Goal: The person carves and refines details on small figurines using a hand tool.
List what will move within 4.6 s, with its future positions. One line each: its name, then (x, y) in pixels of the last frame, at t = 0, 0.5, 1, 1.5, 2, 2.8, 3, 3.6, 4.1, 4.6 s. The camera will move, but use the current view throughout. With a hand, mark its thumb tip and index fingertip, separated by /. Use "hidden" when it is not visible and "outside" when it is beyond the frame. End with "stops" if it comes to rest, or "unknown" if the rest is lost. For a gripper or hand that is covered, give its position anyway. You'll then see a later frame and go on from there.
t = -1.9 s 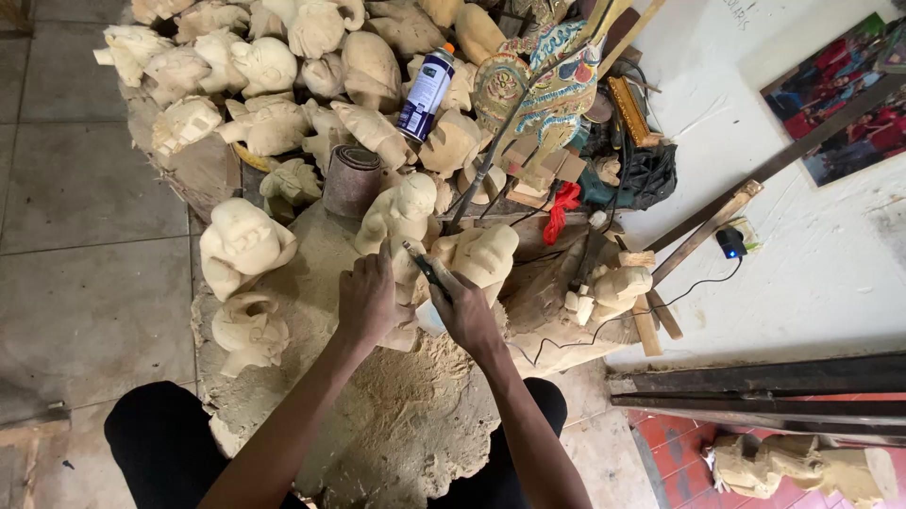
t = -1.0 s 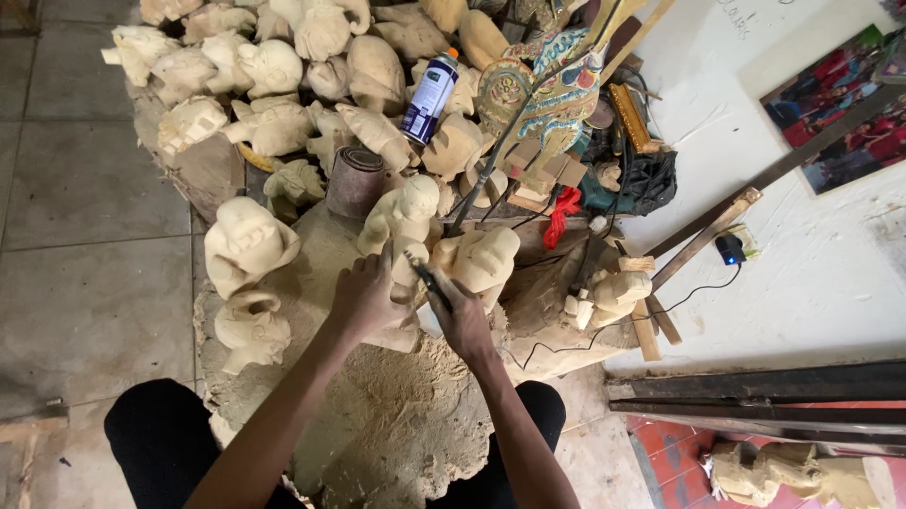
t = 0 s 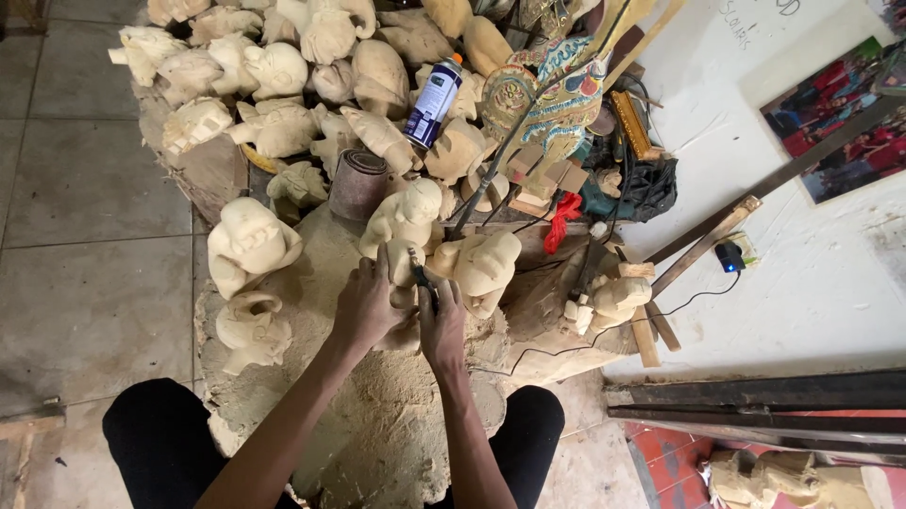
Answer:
right hand: (422, 287)/(422, 269) (420, 286)/(421, 270) (417, 290)/(417, 271) (419, 289)/(419, 272) (415, 295)/(414, 280) (430, 284)/(427, 270) (422, 289)/(420, 277) stops

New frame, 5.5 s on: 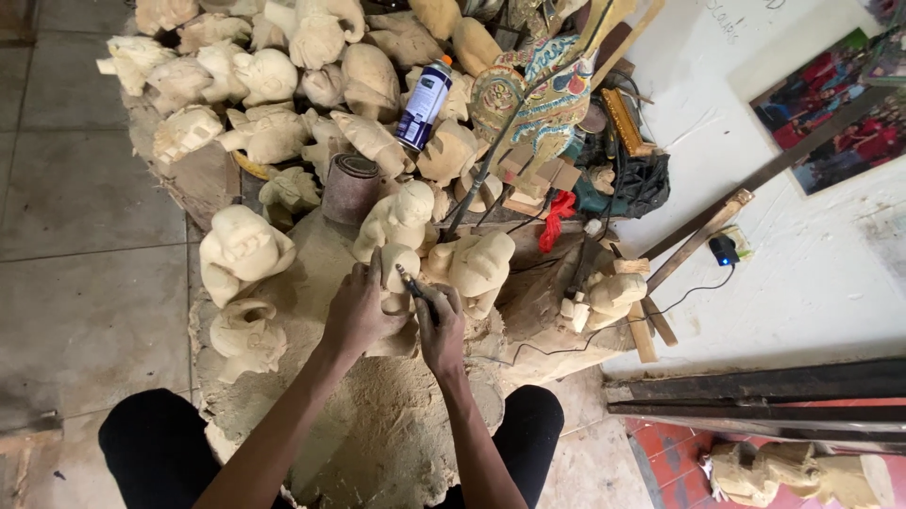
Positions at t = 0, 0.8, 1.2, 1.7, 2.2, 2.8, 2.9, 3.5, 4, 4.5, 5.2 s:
black corded rotary carving tool: (415, 290) (421, 287) (422, 287) (419, 296) (425, 301) (421, 303) (420, 304) (421, 304) (429, 303) (434, 297) (435, 298)
right hand: (416, 298)/(414, 287) (420, 293)/(420, 277) (422, 291)/(420, 277) (419, 302)/(418, 286) (425, 304)/(423, 290) (421, 309)/(417, 297) (417, 310)/(415, 298) (419, 311)/(417, 299) (428, 307)/(426, 294) (436, 301)/(436, 287) (436, 304)/(436, 288)

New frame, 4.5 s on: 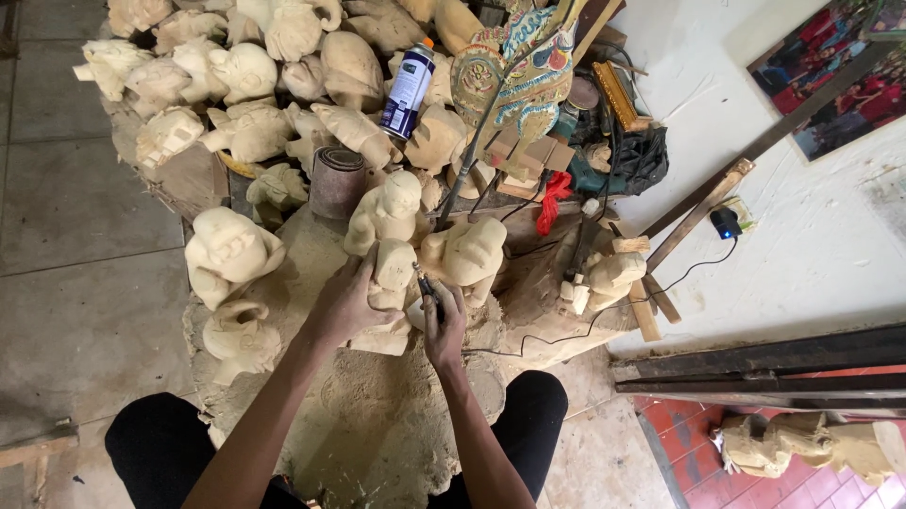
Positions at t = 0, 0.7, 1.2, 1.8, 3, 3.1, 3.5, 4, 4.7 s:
black corded rotary carving tool: (426, 290) (427, 291) (431, 289) (426, 282) (409, 291) (408, 298) (447, 290) (447, 276) (434, 272)
right hand: (428, 294)/(428, 279) (427, 296)/(428, 280) (432, 295)/(432, 277) (427, 294)/(427, 276) (411, 299)/(406, 282) (406, 304)/(400, 287) (449, 273)/(438, 270) (435, 301)/(444, 267) (431, 310)/(445, 262)

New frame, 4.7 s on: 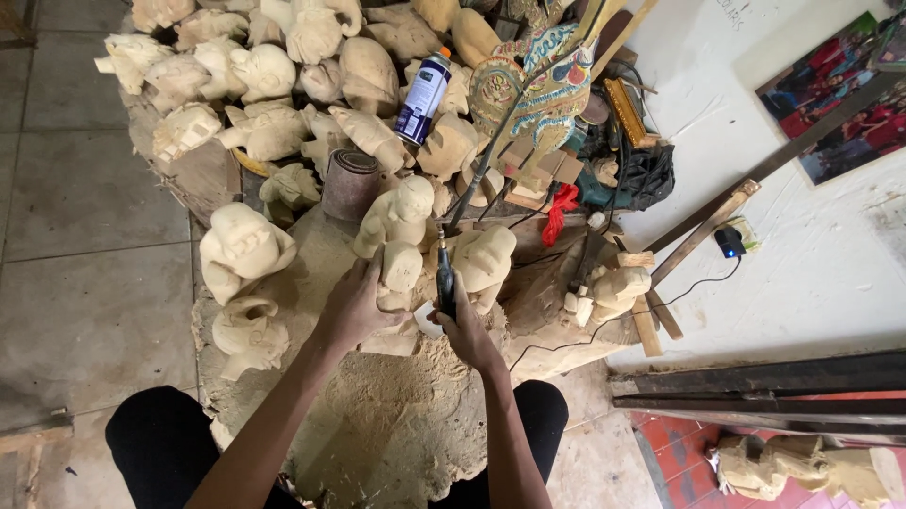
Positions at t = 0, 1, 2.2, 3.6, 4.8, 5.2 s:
black corded rotary carving tool: (444, 277) (420, 287) (433, 301) (428, 293) (428, 279) (426, 282)
right hand: (439, 315)/(455, 268) (413, 307)/(412, 283) (430, 311)/(433, 277) (426, 304)/(426, 298) (433, 291)/(427, 268) (429, 291)/(422, 272)

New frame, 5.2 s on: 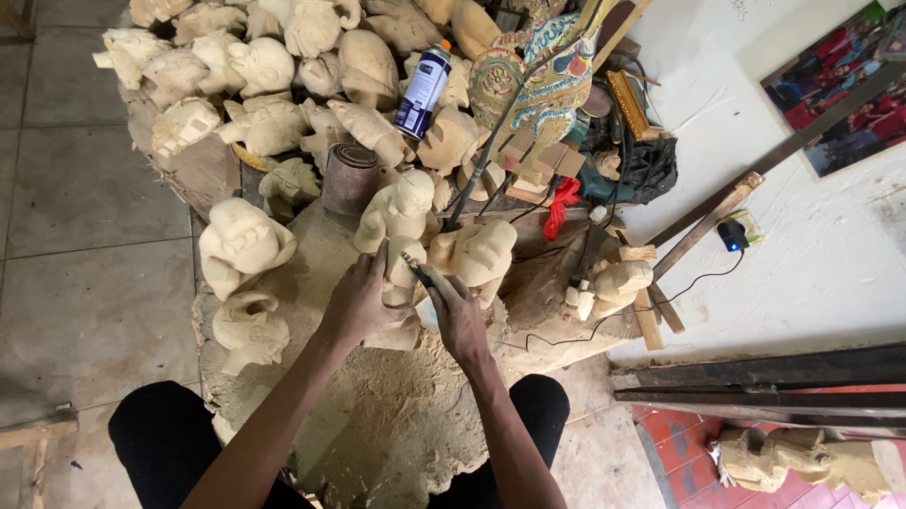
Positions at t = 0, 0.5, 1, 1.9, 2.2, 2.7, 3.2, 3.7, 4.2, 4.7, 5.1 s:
black corded rotary carving tool: (425, 277) (425, 277) (422, 283) (418, 292) (423, 293) (421, 303) (417, 305) (420, 301) (422, 298) stops
right hand: (428, 287)/(421, 268) (429, 286)/(424, 264) (425, 293)/(420, 271) (422, 302)/(416, 284) (425, 302)/(422, 282) (424, 309)/(419, 286) (422, 314)/(417, 291) (423, 310)/(421, 289) (424, 307)/(420, 283) stops

